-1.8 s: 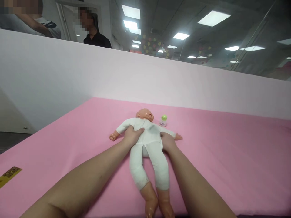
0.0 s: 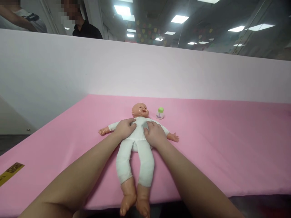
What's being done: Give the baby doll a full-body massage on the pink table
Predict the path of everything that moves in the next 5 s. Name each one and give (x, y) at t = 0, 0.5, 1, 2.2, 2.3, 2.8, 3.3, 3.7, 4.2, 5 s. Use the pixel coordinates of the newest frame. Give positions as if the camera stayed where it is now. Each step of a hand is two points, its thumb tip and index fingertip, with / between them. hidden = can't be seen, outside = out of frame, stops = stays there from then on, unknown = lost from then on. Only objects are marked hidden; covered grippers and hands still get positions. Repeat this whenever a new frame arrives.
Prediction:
left hand: (135, 124)/(136, 119) (137, 104)/(132, 100) (137, 107)/(135, 105) (135, 109)/(135, 106) (137, 109)/(135, 106) (137, 109)/(136, 106) (137, 109)/(135, 106) (139, 109)/(135, 107) (135, 110)/(134, 106) (135, 109)/(135, 107)

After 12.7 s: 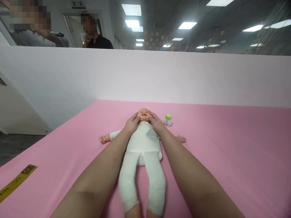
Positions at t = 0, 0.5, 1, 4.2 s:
right hand: (149, 115)/(149, 111) (146, 118)/(149, 111) (147, 117)/(149, 111) (162, 121)/(162, 115)

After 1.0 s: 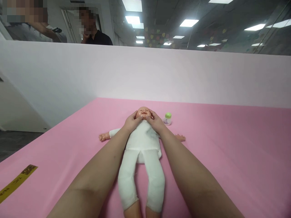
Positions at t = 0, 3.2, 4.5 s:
right hand: (146, 116)/(149, 109) (162, 120)/(162, 113) (112, 157)/(121, 127)

